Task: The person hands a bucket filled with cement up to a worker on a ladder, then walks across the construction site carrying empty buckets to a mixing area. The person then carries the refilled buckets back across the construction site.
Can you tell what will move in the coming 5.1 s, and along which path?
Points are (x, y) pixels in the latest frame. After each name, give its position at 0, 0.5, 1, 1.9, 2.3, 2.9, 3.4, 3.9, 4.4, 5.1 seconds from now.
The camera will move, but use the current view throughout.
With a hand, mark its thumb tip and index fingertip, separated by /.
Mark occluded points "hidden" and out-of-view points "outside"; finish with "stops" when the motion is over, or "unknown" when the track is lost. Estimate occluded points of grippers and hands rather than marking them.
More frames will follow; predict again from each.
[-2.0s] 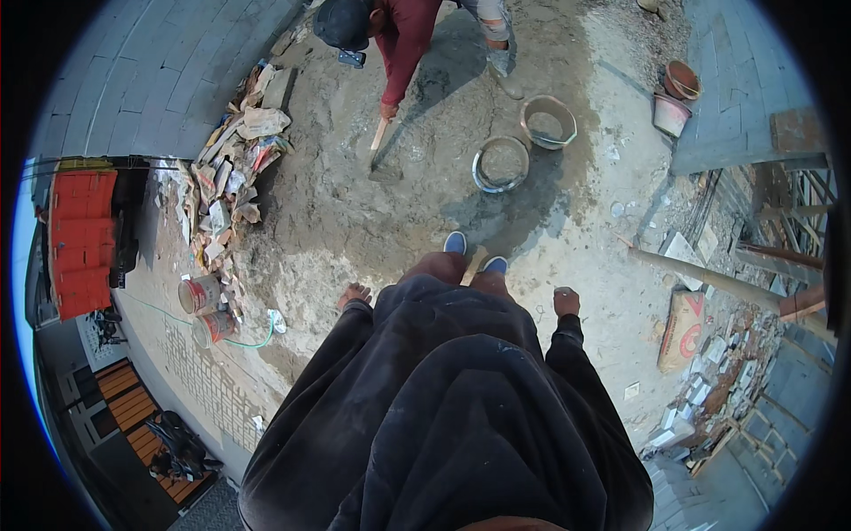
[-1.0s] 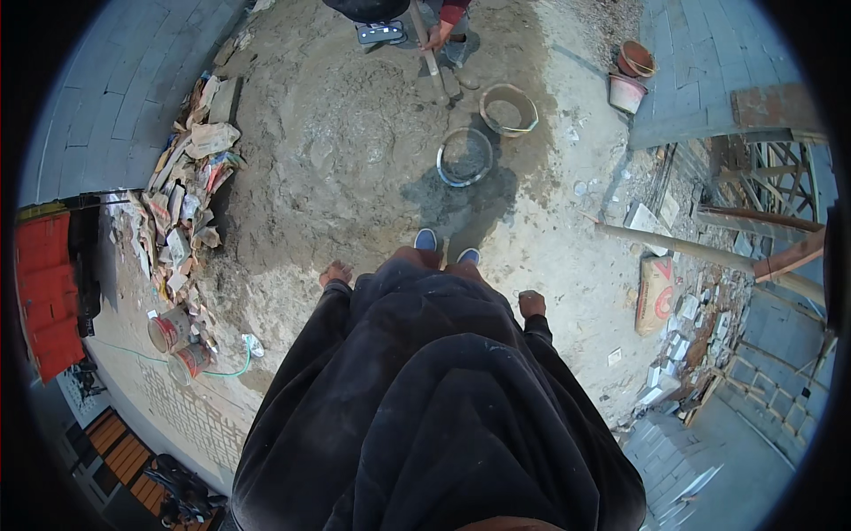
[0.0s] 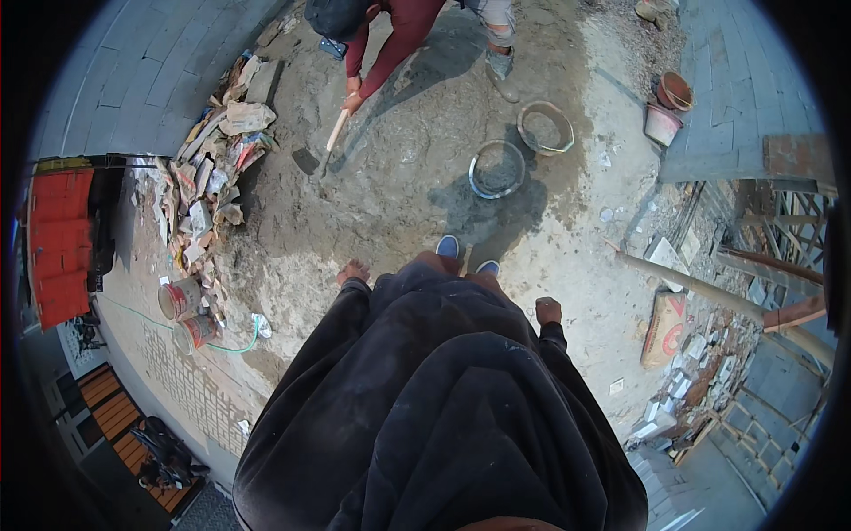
left hand: (354, 254)/(355, 254) (355, 252)/(358, 251) (357, 250)/(359, 251) (355, 267)/(361, 265) (358, 254)/(363, 253) (392, 225)/(395, 229) (418, 254)/(418, 258) (438, 254)/(439, 256) (419, 247)/(407, 265) (402, 233)/(397, 257)
right hand: (536, 296)/(536, 298) (539, 297)/(540, 297) (540, 295)/(540, 296) (541, 276)/(543, 275) (544, 279)/(544, 279) (567, 312)/(564, 315) (610, 231)/(608, 232) (608, 220)/(608, 223) (604, 236)/(603, 237) (600, 188)/(602, 192)

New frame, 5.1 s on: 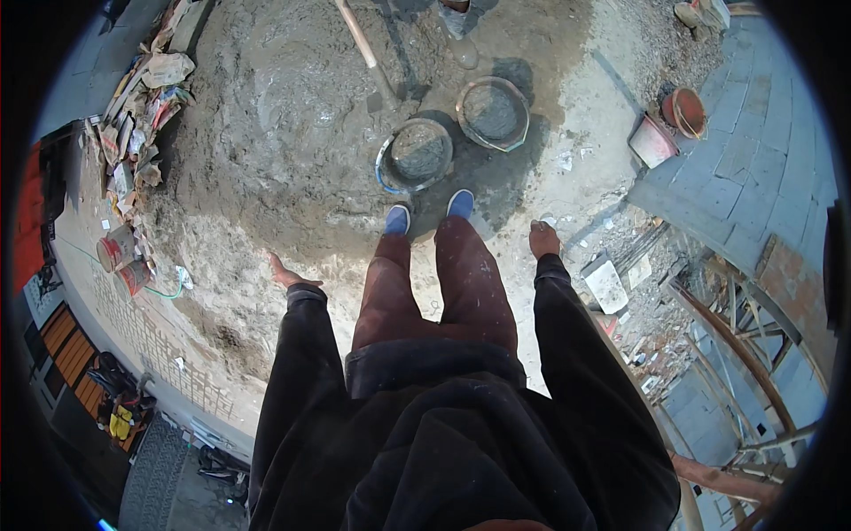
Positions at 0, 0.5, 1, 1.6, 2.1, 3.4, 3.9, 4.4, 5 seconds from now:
black cement bucket with blue-white handle: (415, 155) (415, 155) (415, 160) (364, 212) (369, 228) (514, 324) (543, 338) (578, 321) (660, 274)
black cement bucket with pale yellow-green handle: (492, 113) (492, 113) (504, 135) (513, 331) (470, 396) (494, 411) (562, 407) (626, 366) (695, 301)
left hand: (270, 252)/(275, 263) (371, 194)/(366, 197) (399, 156)/(398, 164) (356, 193)/(360, 200) (372, 211)/(367, 223) (533, 329)/(523, 329) (554, 347)/(543, 352) (591, 333)/(579, 336) (670, 283)/(668, 291)
right hand: (531, 219)/(536, 220) (516, 148)/(520, 156) (528, 153)/(518, 158) (508, 333)/(507, 338) (461, 412)/(470, 422) (483, 427)/(482, 429) (556, 420)/(553, 423) (627, 382)/(622, 381) (696, 318)/(694, 316)

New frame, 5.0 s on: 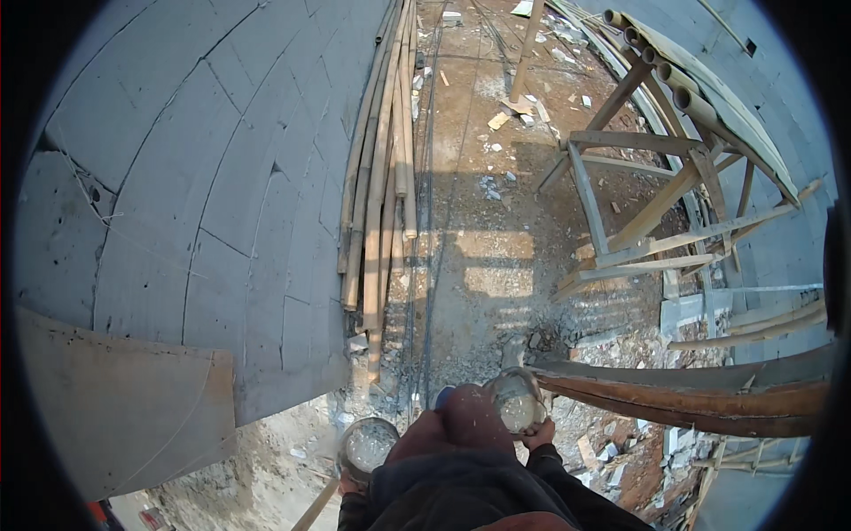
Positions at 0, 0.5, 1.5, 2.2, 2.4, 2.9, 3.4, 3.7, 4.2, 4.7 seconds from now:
black cement bucket with blue-white handle: (368, 447) (381, 334) (401, 114) (420, 27) (425, 18) (444, 5) outside outside outside outside
black cement bucket with pale yellow-green handle: (516, 402) (521, 285) (510, 119) (500, 56) (503, 55) (510, 30) (518, 11) (516, 1) outside outside
left hand: (342, 462)/(348, 471) (356, 341)/(362, 350) (378, 119)/(386, 125) (401, 26)/(405, 27) (408, 16)/(414, 17) (428, 0)/(431, 4) outside outside outside outside
right hand: (548, 414)/(539, 416) (554, 281)/(545, 287) (533, 113)/(526, 116) (517, 53)/(513, 53) (519, 49)/(512, 54) (526, 24)/(520, 31) (529, 7)/(526, 9) outside outside outside

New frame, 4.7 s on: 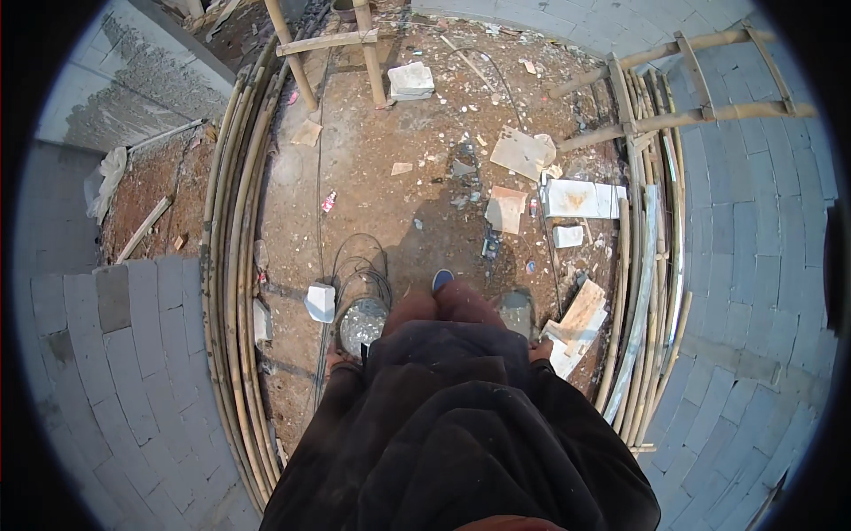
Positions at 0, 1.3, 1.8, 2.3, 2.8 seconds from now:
black cement bucket with blue-white handle: (363, 327) (454, 77) (457, 70) (453, 91) (451, 48)
black cement bucket with pale yellow-green handle: (516, 316) (512, 84) stops
left hand: (325, 336)/(334, 346) (456, 86)/(455, 89) (443, 83)/(435, 90) (366, 171)/(364, 180) (366, 163)/(365, 171)
right hand: (545, 331)/(539, 337) (532, 83)/(535, 85) (497, 81)/(502, 84) (475, 92)/(482, 101) (470, 51)/(474, 60)

